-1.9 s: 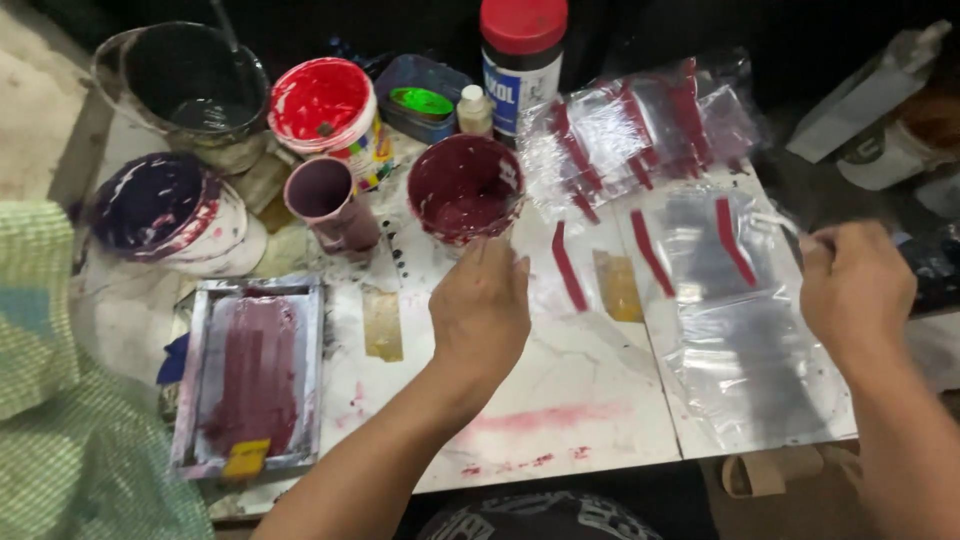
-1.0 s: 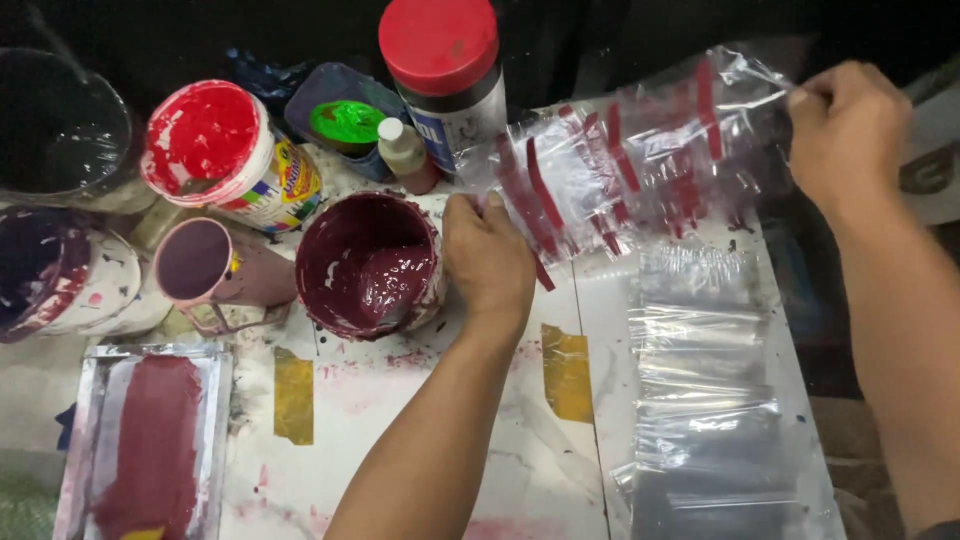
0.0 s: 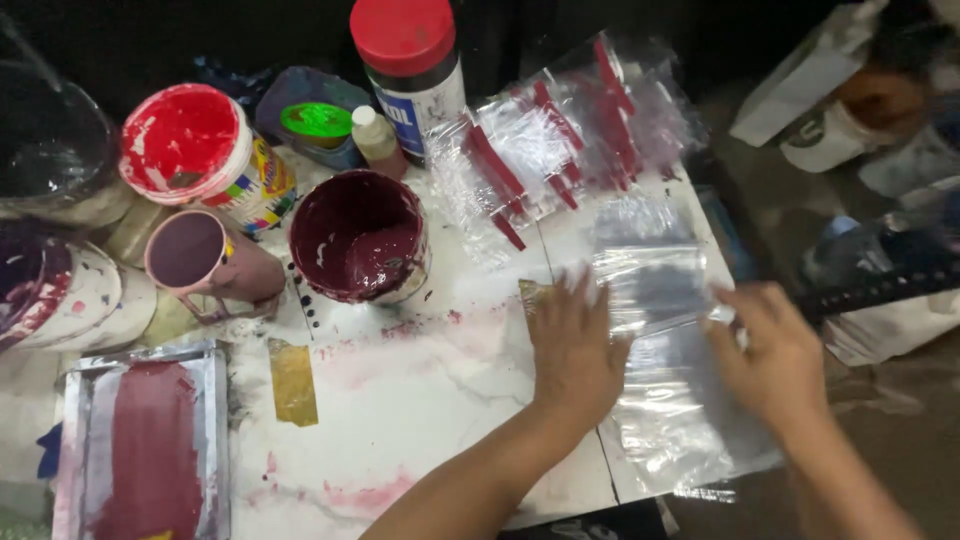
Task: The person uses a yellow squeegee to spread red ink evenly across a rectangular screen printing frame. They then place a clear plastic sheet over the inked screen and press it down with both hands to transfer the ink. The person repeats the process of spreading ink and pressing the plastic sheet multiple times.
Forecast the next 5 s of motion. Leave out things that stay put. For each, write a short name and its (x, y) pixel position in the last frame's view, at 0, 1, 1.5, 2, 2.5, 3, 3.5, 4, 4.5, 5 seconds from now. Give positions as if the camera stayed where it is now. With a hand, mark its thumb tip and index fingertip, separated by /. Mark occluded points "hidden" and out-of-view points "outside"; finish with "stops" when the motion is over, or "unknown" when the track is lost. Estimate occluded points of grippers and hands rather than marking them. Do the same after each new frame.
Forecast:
plain clear plastic sheet: (667, 368) (677, 404) (642, 414) (586, 436) (458, 452) (418, 467) (442, 452) (438, 454) (435, 439) (414, 430)
left hand: (627, 333)/(605, 284) (648, 363)/(623, 383) (623, 372)/(616, 378) (574, 383)/(543, 377) (364, 417)/(349, 413) (272, 480)/(266, 476) (289, 461)/(284, 458) (290, 461)/(285, 459) (285, 467)/(277, 463) (287, 468)/(256, 432)
right hand: (712, 320)/(713, 289) (727, 370)/(741, 379) (641, 446)/(706, 377) (601, 468)/(628, 400) (563, 507)/(570, 513) (568, 416)/(572, 392) (617, 380)/(612, 367) (641, 326)/(653, 283) (554, 413)/(560, 399) (528, 364)/(544, 327)

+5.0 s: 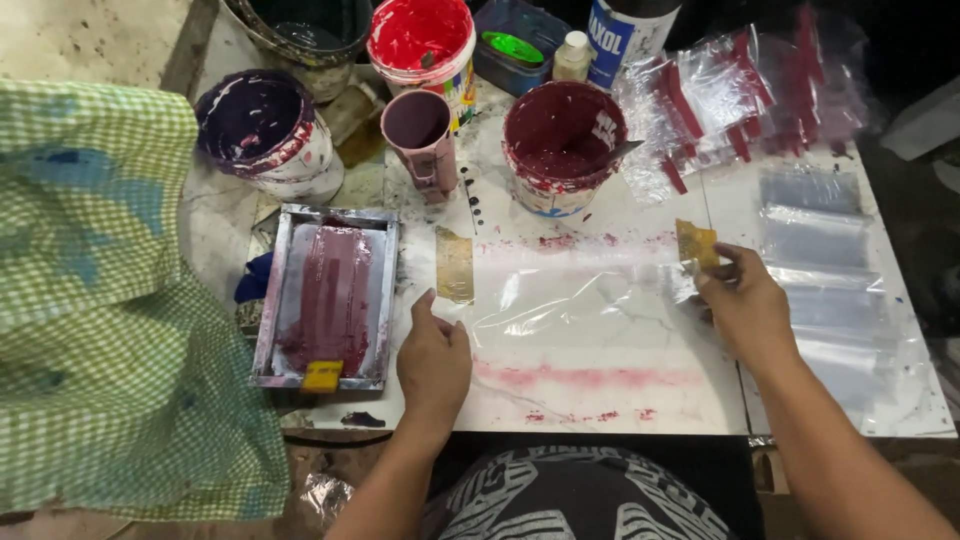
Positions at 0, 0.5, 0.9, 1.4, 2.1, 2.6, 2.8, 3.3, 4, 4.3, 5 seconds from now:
left hand: (454, 327)/(430, 293) (528, 368)/(499, 308) (511, 371)/(486, 316) (510, 373)/(479, 317) (519, 375)/(491, 315) (517, 378)/(488, 320) (517, 379)/(485, 322) (516, 378)/(489, 318) (515, 377)/(483, 320) (521, 375)/(489, 314) (518, 372)/(490, 316)
right hand: (702, 274)/(715, 249) (655, 381)/(668, 337) (666, 380)/(670, 355) (660, 380)/(669, 345) stops

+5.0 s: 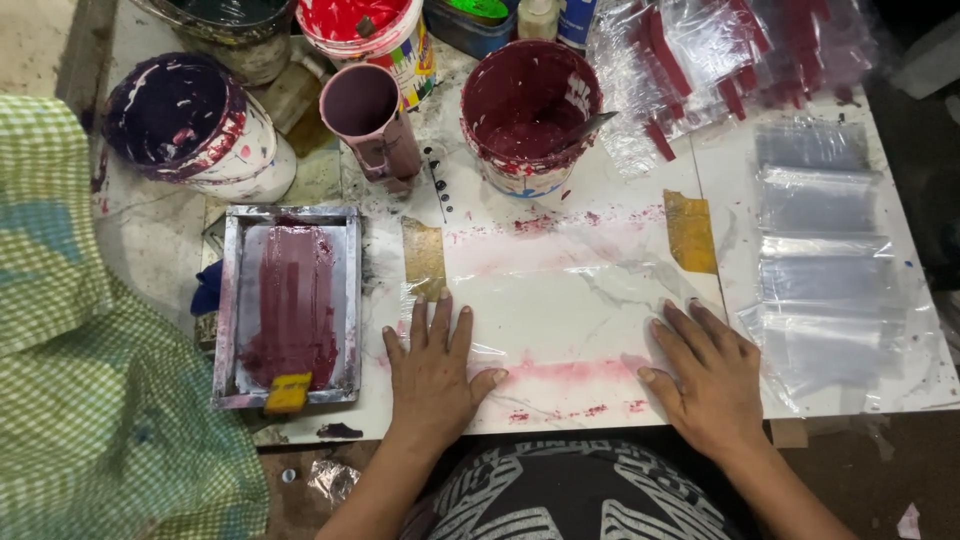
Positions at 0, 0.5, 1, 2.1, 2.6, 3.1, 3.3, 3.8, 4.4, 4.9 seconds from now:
left hand: (501, 368)/(467, 309) (495, 364)/(454, 304) (510, 360)/(466, 297) (500, 333)/(463, 292) (498, 341)/(462, 297) (490, 341)/(454, 298) (487, 341)/(452, 300) (490, 342)/(451, 298) (486, 348)/(447, 300) (489, 350)/(448, 302)

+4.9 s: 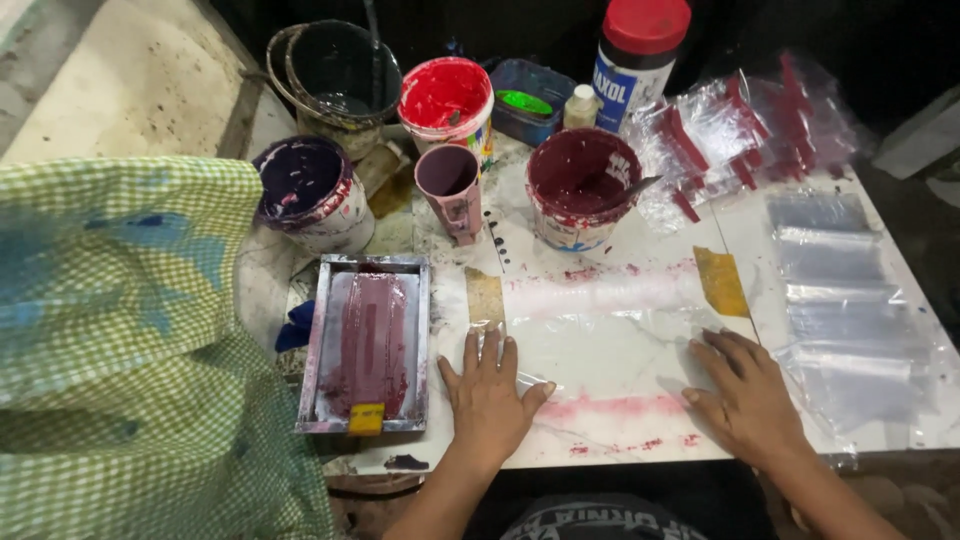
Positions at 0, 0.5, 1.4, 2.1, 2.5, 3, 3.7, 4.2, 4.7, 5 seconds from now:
left hand: (550, 380)/(508, 338) (549, 377)/(509, 338) (542, 385)/(505, 337) (542, 388)/(503, 339) (538, 390)/(503, 341) (538, 391)/(502, 342) (539, 392)/(502, 340) (331, 367)/(306, 362) (325, 365)/(312, 364) (325, 360)/(312, 357)
right hand: (688, 392)/(693, 342) (685, 394)/(690, 346) (684, 389)/(692, 348) (687, 385)/(694, 351) (687, 387)/(694, 351) (689, 384)/(695, 348) (694, 385)/(704, 349) (712, 383)/(710, 352) (505, 385)/(496, 359) (435, 362)/(426, 338)

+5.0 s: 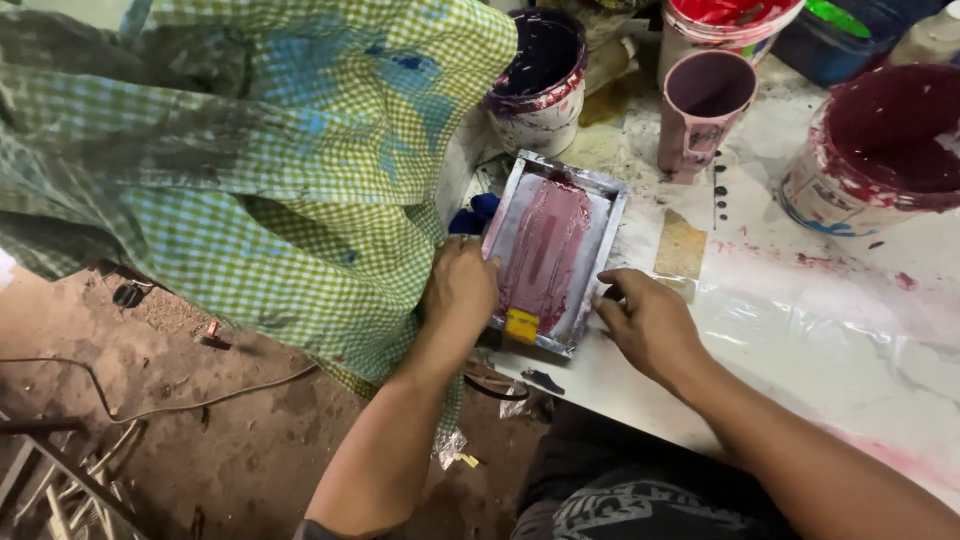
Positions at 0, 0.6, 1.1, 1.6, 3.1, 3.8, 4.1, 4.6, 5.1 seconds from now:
screen printing frame with yellow squeegee: (550, 251) (548, 253) (629, 310) (834, 386) (868, 377) (856, 374) (863, 375) (882, 381) (914, 390)
left hand: (494, 262)/(480, 255) (485, 263)/(478, 261) (556, 325)/(545, 326) (736, 384)/(722, 380) (776, 387)/(760, 385) (767, 382)/(749, 382) (771, 384)/(756, 385) (789, 389)/(773, 390) (816, 397)/(796, 401)
right hand: (602, 304)/(598, 276) (588, 297)/(584, 275) (689, 362)/(688, 328) (937, 474)/(936, 448) outside outside outside outside outside

